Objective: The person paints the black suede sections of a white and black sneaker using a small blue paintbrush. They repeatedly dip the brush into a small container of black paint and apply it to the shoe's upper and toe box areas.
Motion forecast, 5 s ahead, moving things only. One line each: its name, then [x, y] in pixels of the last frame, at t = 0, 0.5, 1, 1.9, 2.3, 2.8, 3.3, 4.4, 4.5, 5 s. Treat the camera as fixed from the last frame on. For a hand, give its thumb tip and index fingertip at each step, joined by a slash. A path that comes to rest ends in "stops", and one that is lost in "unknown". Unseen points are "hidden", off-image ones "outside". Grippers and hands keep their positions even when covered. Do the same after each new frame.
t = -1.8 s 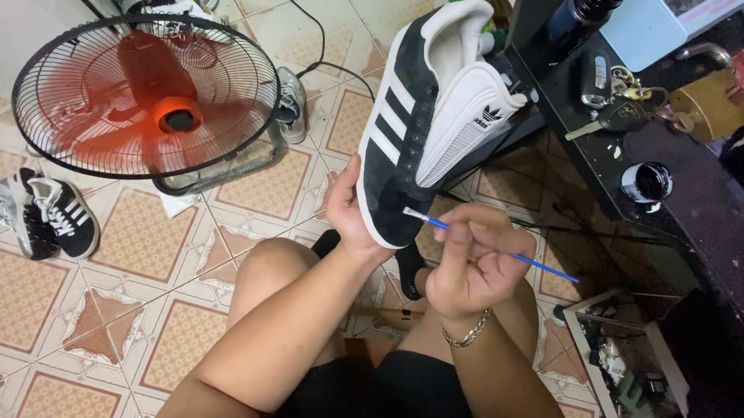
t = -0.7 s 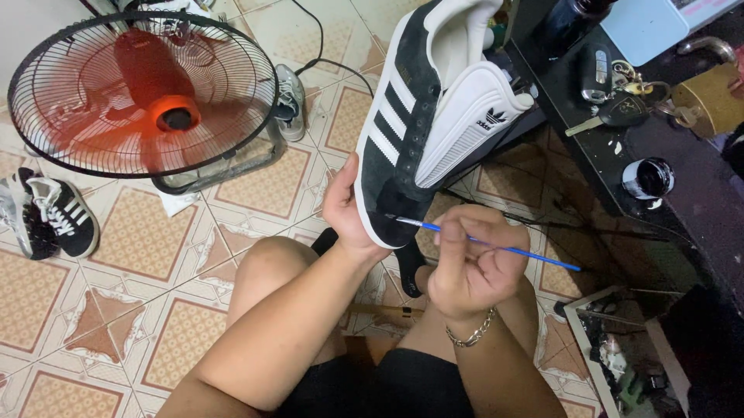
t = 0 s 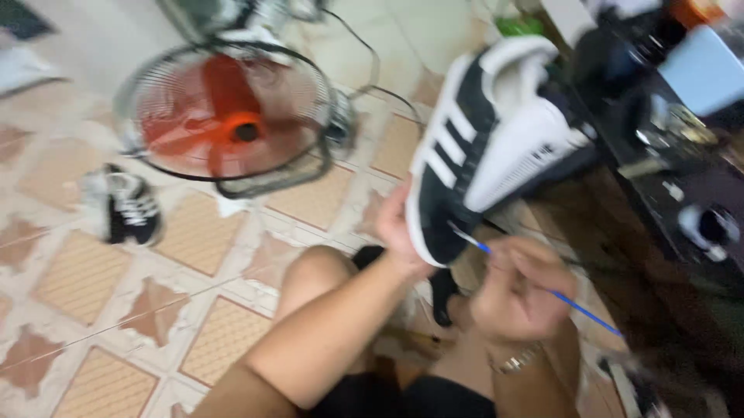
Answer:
black and white Adidas Gazelle sneaker: [479, 151] [467, 159] [466, 159] [455, 172] [467, 166] [454, 158] [438, 151] [447, 153] [446, 152] [445, 159]
small blue paintbrush: [535, 279] [610, 286] [673, 273] outside outside [659, 269] [526, 269] [531, 277] [534, 280] outside
left hand: [404, 179]/[442, 163] [405, 181]/[439, 150] [394, 176]/[426, 163] [394, 175]/[433, 139] [399, 178]/[432, 136] [399, 180]/[412, 117] [389, 179]/[395, 118] [393, 183]/[402, 118] [392, 183]/[402, 118] [397, 182]/[411, 121]
right hand: [502, 252]/[530, 261] [635, 284]/[617, 279] unknown

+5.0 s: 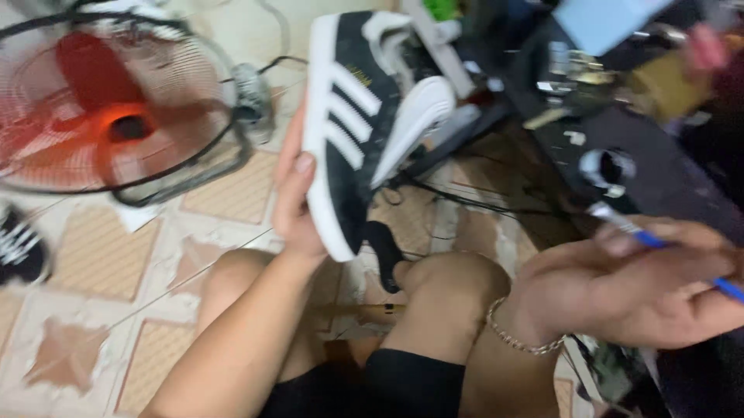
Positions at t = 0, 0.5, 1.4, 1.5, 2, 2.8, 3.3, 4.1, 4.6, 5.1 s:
black and white Adidas Gazelle sneaker: [360, 128] [386, 143] [382, 136] [380, 134] [377, 134] [378, 133] [377, 134] [376, 133] [392, 149] [390, 150]
small blue paintbrush: [665, 248] outside [523, 209] [491, 206] [472, 209] [472, 217] [473, 219] [549, 236] outside outside
left hand: [307, 160]/[319, 88] [339, 166]/[350, 89] [331, 164]/[334, 97] [329, 164]/[332, 95] [325, 165]/[328, 96] [325, 167]/[328, 95] [323, 165]/[331, 95] [321, 164]/[332, 96] [344, 162]/[358, 91] [341, 160]/[356, 89]
right hand: [690, 245]/[668, 245] [693, 170]/[726, 178] [507, 194]/[514, 197] [471, 192]/[480, 198] [440, 196]/[454, 205] [442, 204]/[458, 211] [439, 205]/[459, 212] [508, 211]/[525, 216] [729, 193]/outside [707, 179]/[729, 192]

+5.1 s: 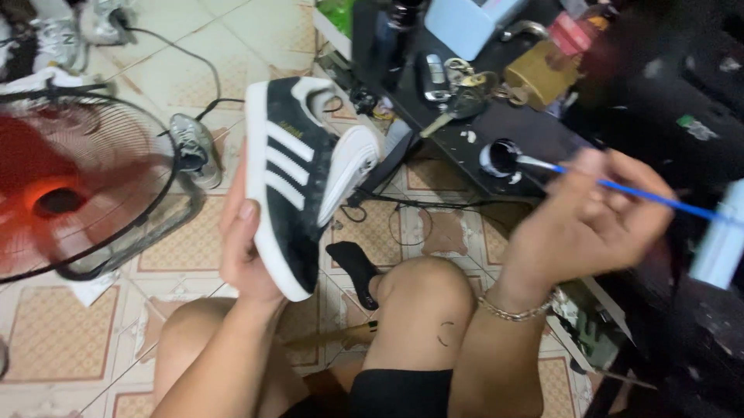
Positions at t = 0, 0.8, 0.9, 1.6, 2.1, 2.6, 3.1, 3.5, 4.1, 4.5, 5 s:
black and white Adidas Gazelle sneaker: [302, 183] [282, 167] [281, 167] [284, 168] [285, 170] [283, 170] [285, 169] [284, 170] [283, 171] [282, 170] [292, 177]
small blue paintbrush: [625, 189] [386, 229] [382, 228] [383, 230] [381, 231] [381, 232] [382, 232] [383, 235] [387, 235] [385, 234] [615, 219]
left hand: [249, 205]/[258, 132] [238, 210]/[223, 139] [239, 212]/[224, 140] [243, 214]/[229, 142] [245, 216]/[231, 144] [244, 218]/[231, 143] [247, 219]/[233, 144] [245, 219]/[232, 145] [241, 219]/[230, 143] [237, 218]/[230, 141] [238, 213]/[241, 134]
right hand: [586, 152]/[606, 159] [359, 220]/[372, 223] [356, 222]/[370, 225] [353, 225]/[368, 226] [353, 227]/[367, 230] [352, 227]/[367, 229] [353, 229]/[368, 231] [352, 231]/[368, 231] [353, 231]/[371, 231] [352, 231]/[369, 229] [635, 202]/[632, 206]

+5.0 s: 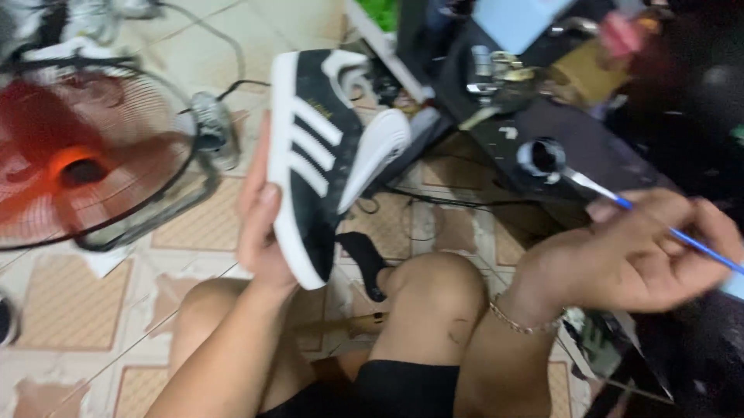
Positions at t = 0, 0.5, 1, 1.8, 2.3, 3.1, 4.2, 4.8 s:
small blue paintbrush: [653, 221] [663, 193] [608, 200] [422, 234] [427, 240] [426, 245] [647, 202] [508, 225]
left hand: [271, 191]/[275, 114] [288, 190]/[286, 115] [279, 201]/[278, 125] [279, 202]/[267, 126] [281, 205]/[269, 128] [278, 206]/[272, 128] [279, 198]/[279, 120] [288, 208]/[276, 130]
right hand: [678, 205]/[673, 209] [615, 155]/[630, 165] [626, 183]/[607, 206] [387, 224]/[408, 227] [387, 227]/[412, 227] [386, 232]/[408, 234] [603, 164]/[616, 169] [506, 208]/[507, 216]

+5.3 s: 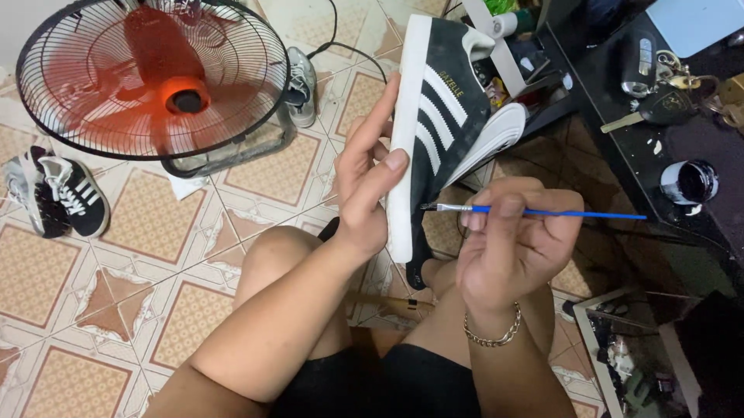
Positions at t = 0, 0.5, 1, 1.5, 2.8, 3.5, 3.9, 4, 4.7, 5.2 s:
black and white Adidas Gazelle sneaker: [439, 128] [441, 130] [440, 130] [442, 130] [449, 131] [455, 132] [444, 129] stops
small blue paintbrush: [534, 211] [535, 220] [535, 225] [532, 227] outside outside [555, 220] [545, 220] stops
left hand: [397, 163]/[391, 86] [398, 164]/[394, 88] [397, 167]/[392, 88] [398, 167]/[393, 89] [406, 164]/[408, 82] [414, 163]/[412, 85] [402, 165]/[395, 85] [402, 167]/[393, 89] stops
right hand: [509, 195]/[515, 204] [504, 201]/[518, 208] [501, 206]/[518, 214] [500, 208]/[517, 216] outside outside [535, 204]/[540, 210] [523, 203]/[528, 209] [507, 200]/[519, 208] [509, 201]/[522, 209]

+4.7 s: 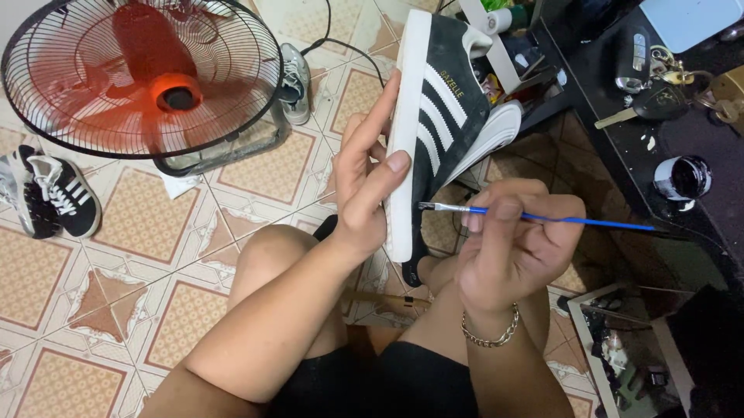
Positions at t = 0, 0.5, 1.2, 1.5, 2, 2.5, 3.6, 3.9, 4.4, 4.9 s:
black and white Adidas Gazelle sneaker: [439, 125] [442, 126] [440, 124] [441, 123] [438, 121] [440, 122] [319, 41] [303, 45] [316, 55] [359, 63]
small blue paintbrush: [536, 217] [537, 219] [538, 221] [537, 220] [536, 220] [534, 221] [589, 223] [582, 225] [605, 254] outside
left hand: [398, 165]/[389, 85] [400, 168]/[391, 84] [399, 167]/[391, 84] [398, 163]/[389, 83] [397, 162]/[389, 80] [399, 161]/[389, 82] [262, 98]/[287, 67] [240, 95]/[282, 60] [257, 109]/[292, 74] [298, 100]/[319, 48]
right hand: [503, 197]/[515, 206] [505, 199]/[518, 207] [504, 197]/[518, 208] [503, 199]/[515, 208] [501, 202]/[515, 209] [496, 201]/[513, 208] [570, 198]/[570, 206] [558, 198]/[560, 209] [571, 219]/[579, 228] outside

